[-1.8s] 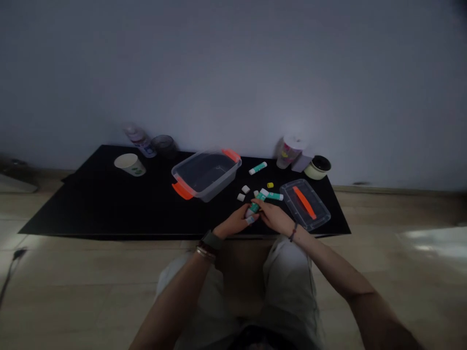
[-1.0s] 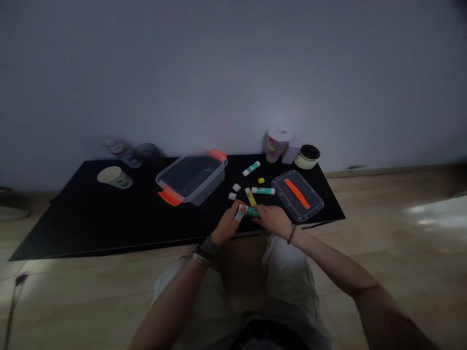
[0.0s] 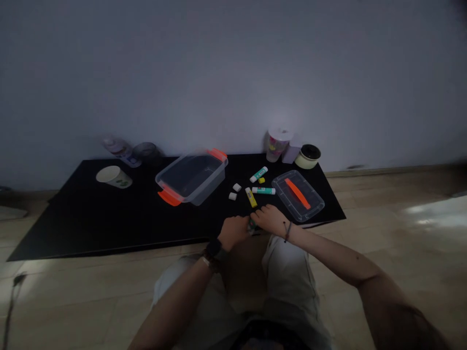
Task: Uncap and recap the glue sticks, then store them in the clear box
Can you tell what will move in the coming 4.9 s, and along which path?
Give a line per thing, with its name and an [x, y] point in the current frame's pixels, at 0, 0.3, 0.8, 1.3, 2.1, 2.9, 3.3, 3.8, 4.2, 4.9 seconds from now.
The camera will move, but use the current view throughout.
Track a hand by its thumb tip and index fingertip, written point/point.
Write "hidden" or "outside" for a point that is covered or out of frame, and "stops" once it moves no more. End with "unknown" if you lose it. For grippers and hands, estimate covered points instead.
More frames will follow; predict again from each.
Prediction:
green and white glue stick: [252, 224] [258, 229] [283, 175] [244, 178] [250, 180] stops
left hand: [247, 229]/[247, 227] [255, 234]/[251, 233] [251, 216]/[244, 219] [251, 216]/[250, 213] [248, 201]/[246, 202] [234, 212]/[232, 215] [244, 232]/[240, 237] [191, 146]/[208, 175] [213, 163]/[221, 184] [210, 168]/[218, 187]
right hand: [255, 217]/[255, 220] [260, 221]/[260, 224] [284, 179]/[288, 174] [247, 180]/[243, 175] [263, 202]/[262, 196] [261, 224]/[265, 224] [268, 233]/[271, 230] [322, 132]/[302, 168] [285, 159]/[278, 180] [284, 160]/[277, 182]

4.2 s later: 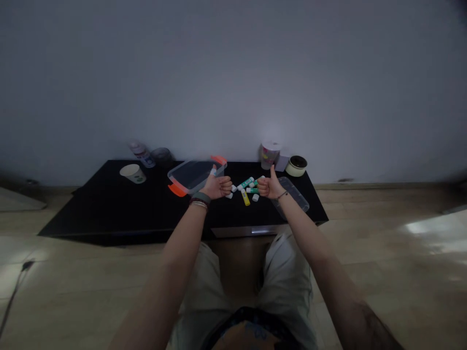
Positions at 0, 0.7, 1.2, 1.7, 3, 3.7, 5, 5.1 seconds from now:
green and white glue stick: [252, 191] [252, 191] [252, 191] [252, 190] [252, 182] [241, 189] [234, 201] [235, 194]
white glue stick cap: [255, 197] [255, 197] [255, 197] hidden [231, 186] [233, 188] [230, 205] [230, 199]
left hand: [214, 165]/[219, 181] [212, 169]/[217, 184] [231, 180]/[228, 189] [233, 181]/[230, 192] [232, 185]/[230, 186] [236, 186]/[232, 190] unknown
right hand: [273, 164]/[266, 182] [272, 166]/[266, 183] [255, 189]/[258, 191] [252, 198]/[257, 193] [252, 189]/[255, 185] [241, 195]/[240, 189] [233, 206]/[234, 205] [232, 204]/[234, 202]

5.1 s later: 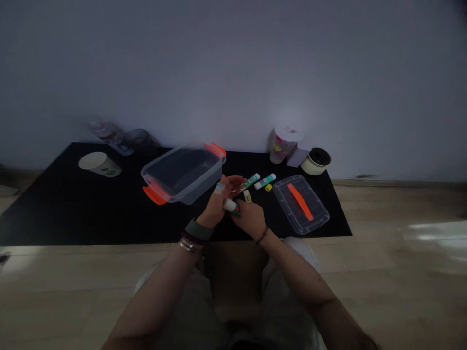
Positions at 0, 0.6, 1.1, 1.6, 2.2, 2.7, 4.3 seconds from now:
green and white glue stick: [236, 209] [243, 199] [245, 201] [243, 206] [244, 203] [242, 206] [185, 197]
white glue stick cap: [229, 205] [238, 190] [242, 189] [238, 195] [240, 192] [239, 191] hidden
left hand: [228, 174]/[243, 181] [245, 192]/[244, 188] [243, 191]/[248, 186] [243, 194]/[247, 195] [244, 192]/[244, 189] [247, 194]/[244, 189] [192, 178]/[183, 177]
right hand: [232, 212]/[234, 208] [234, 202]/[238, 203] [230, 206]/[238, 208] [229, 216]/[236, 212] [228, 207]/[237, 210] [227, 207]/[234, 206] [221, 206]/[225, 206]

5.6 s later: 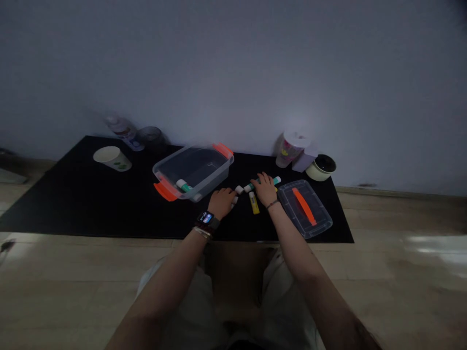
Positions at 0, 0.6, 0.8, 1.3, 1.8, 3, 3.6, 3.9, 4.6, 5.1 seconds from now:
green and white glue stick: [251, 187] [249, 185] [252, 181] [246, 190] [242, 196] [244, 193] [236, 204] [233, 206] [243, 196] [244, 200]
white glue stick cap: [236, 199] [233, 196] [233, 192] [234, 187] [234, 191] [238, 187] [231, 202] [228, 204] [240, 189] [242, 188]
left hand: [231, 202]/[236, 196] [232, 200]/[233, 195] [233, 198]/[234, 191] [236, 189]/[235, 186] [231, 180]/[235, 183] [233, 174]/[244, 179] [241, 177]/[249, 186] [243, 180]/[248, 189] [246, 184]/[244, 182] [244, 185]/[246, 180]
right hand: [256, 185]/[250, 182] [254, 187]/[250, 181] [254, 184]/[253, 177] [247, 193]/[245, 186] [238, 201]/[239, 192] [242, 200]/[246, 198] [239, 206]/[240, 202] [235, 209]/[237, 206] [236, 201]/[238, 201] [231, 204]/[238, 206]

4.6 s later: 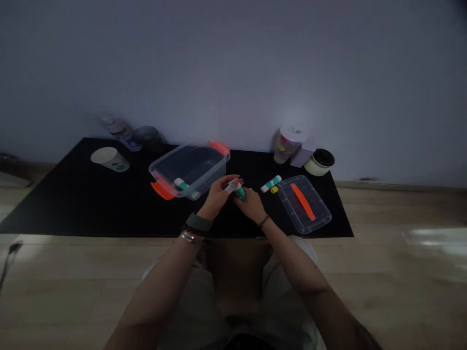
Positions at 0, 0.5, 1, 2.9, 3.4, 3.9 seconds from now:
green and white glue stick: [241, 193] [242, 197] [241, 197] hidden [193, 181] [193, 181]
white glue stick cap: [237, 186] [239, 184] [237, 186] hidden [187, 175] [187, 175]
right hand: [233, 198]/[236, 197] [228, 201]/[236, 203] [227, 202]/[236, 203] [270, 163]/[254, 173] [272, 164]/[258, 175] [263, 182]/[260, 176]

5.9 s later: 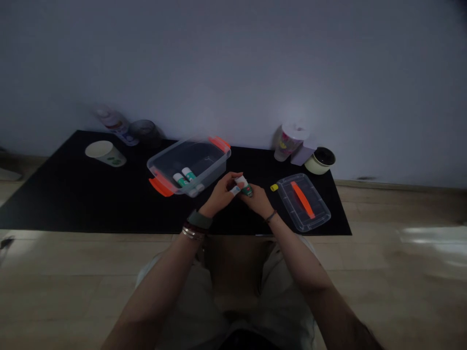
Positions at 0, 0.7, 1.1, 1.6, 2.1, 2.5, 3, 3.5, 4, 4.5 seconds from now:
green and white glue stick: [246, 189] [237, 200] [237, 200] [238, 198] [240, 196] [244, 194] [245, 200] [245, 196] [232, 181] [199, 163]
white glue stick cap: [240, 181] [232, 198] [234, 196] [236, 194] [238, 192] [242, 184] [243, 185] [242, 185] [221, 169] [194, 151]
left hand: [246, 184]/[243, 177] [238, 174]/[243, 179] [242, 178]/[248, 183] [251, 187]/[256, 188] [245, 176]/[246, 175] [250, 183]/[245, 175] [247, 182]/[247, 177] [248, 184]/[247, 181] [221, 165]/[222, 161] [197, 150]/[193, 149]
right hand: [236, 193]/[243, 195] [235, 203]/[238, 198] [235, 204]/[237, 199] [233, 203]/[236, 200] [230, 201]/[233, 199] [231, 198]/[236, 203] [231, 201]/[238, 202] [232, 200]/[238, 204] [244, 177]/[238, 190] [245, 174]/[240, 187]

